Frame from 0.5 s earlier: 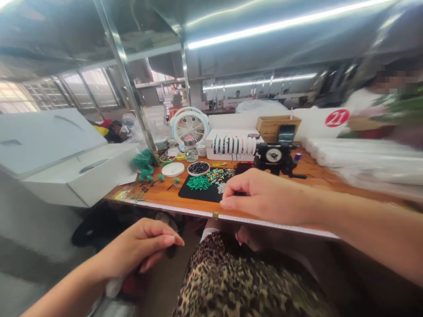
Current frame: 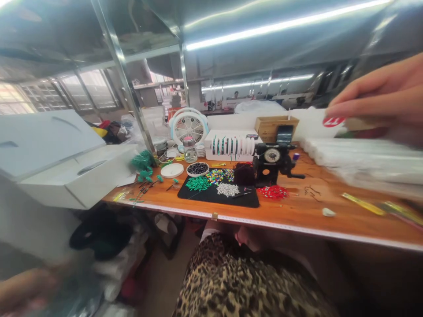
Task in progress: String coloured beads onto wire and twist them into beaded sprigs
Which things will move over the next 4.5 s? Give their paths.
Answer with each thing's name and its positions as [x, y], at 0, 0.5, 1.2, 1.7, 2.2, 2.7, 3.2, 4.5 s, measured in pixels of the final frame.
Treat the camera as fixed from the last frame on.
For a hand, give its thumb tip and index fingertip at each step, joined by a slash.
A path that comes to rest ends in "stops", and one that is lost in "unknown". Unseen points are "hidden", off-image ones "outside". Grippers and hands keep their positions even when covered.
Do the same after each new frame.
long fine beading wire: hidden hidden hidden [202, 225] [206, 228] [208, 231] [211, 233] [268, 244]

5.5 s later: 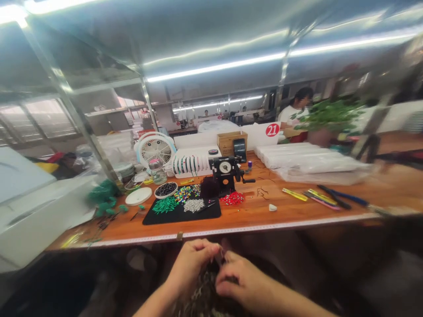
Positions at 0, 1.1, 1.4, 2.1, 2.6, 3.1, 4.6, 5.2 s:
short thin dark wire piece: hidden hidden hidden hidden hidden hidden [217, 242] [211, 234]
long fine beading wire: [221, 255] [243, 239] [238, 244] [227, 248] [225, 246] [228, 248] [221, 251] [217, 239]
left hand: [222, 245]/[216, 258] [241, 236]/[240, 234] [240, 236]/[238, 239] [230, 236]/[227, 242] [227, 234]/[220, 243] [216, 211]/[220, 212] [224, 254]/[220, 249] [218, 241]/[218, 249]
right hand: [219, 290]/[226, 290] [245, 240]/[248, 253] [242, 245]/[243, 255] [230, 253]/[232, 261] [227, 251]/[231, 261] [229, 253]/[234, 263] [211, 232]/[211, 239] [207, 220]/[209, 225]

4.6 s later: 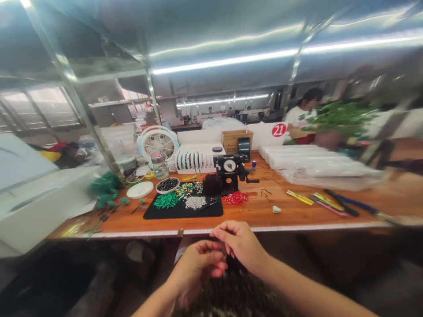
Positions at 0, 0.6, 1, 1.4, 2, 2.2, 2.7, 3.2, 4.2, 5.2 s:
short thin dark wire piece: [219, 241] [213, 232] [217, 228] [220, 225] [221, 227] [222, 227] [222, 227] [222, 227] stops
long fine beading wire: [223, 250] [219, 238] [223, 239] [221, 249] [224, 244] stops
left hand: [226, 253]/[221, 248] [220, 240]/[220, 248] [212, 236]/[214, 239] [216, 240]/[219, 244] [218, 240]/[221, 245] [218, 240]/[221, 245] [218, 241]/[221, 246] [219, 242]/[222, 247] [219, 243]/[222, 247] [220, 243]/[218, 262]
right hand: [214, 231]/[212, 238] [209, 218]/[211, 223] [225, 233]/[228, 241] [221, 250]/[224, 262] [225, 251]/[231, 260] [225, 250]/[231, 260] [225, 251]/[230, 260] [225, 250]/[230, 259] [226, 252]/[231, 260] [222, 248]/[225, 262]

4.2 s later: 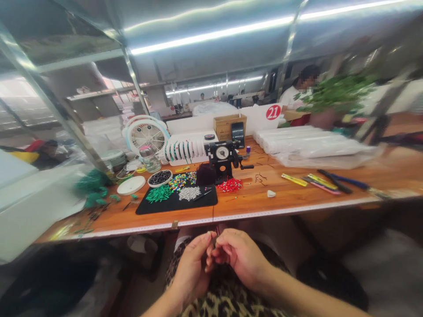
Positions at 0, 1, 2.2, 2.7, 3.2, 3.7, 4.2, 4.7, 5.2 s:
left hand: [212, 235]/[216, 237] [213, 234]/[211, 253] [211, 233]/[209, 250] [211, 233]/[211, 249] [211, 233]/[211, 250] [212, 233]/[209, 252] [212, 233]/[210, 254] [213, 231]/[211, 255] [214, 233]/[212, 251]
right hand: [219, 242]/[225, 250] [214, 240]/[218, 252] [212, 238]/[212, 250] [211, 238]/[212, 249] [213, 237]/[213, 249] [212, 238]/[212, 250] [213, 237]/[214, 248] [213, 234]/[216, 247] [215, 237]/[221, 252]

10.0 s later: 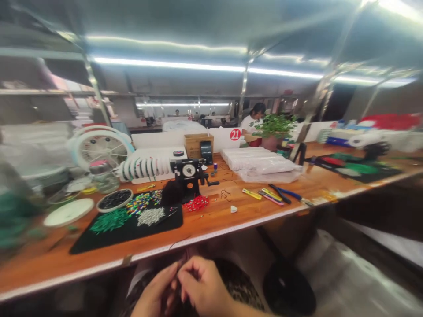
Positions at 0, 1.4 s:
left hand: [181, 265]/[178, 281] [178, 270]/[172, 294]

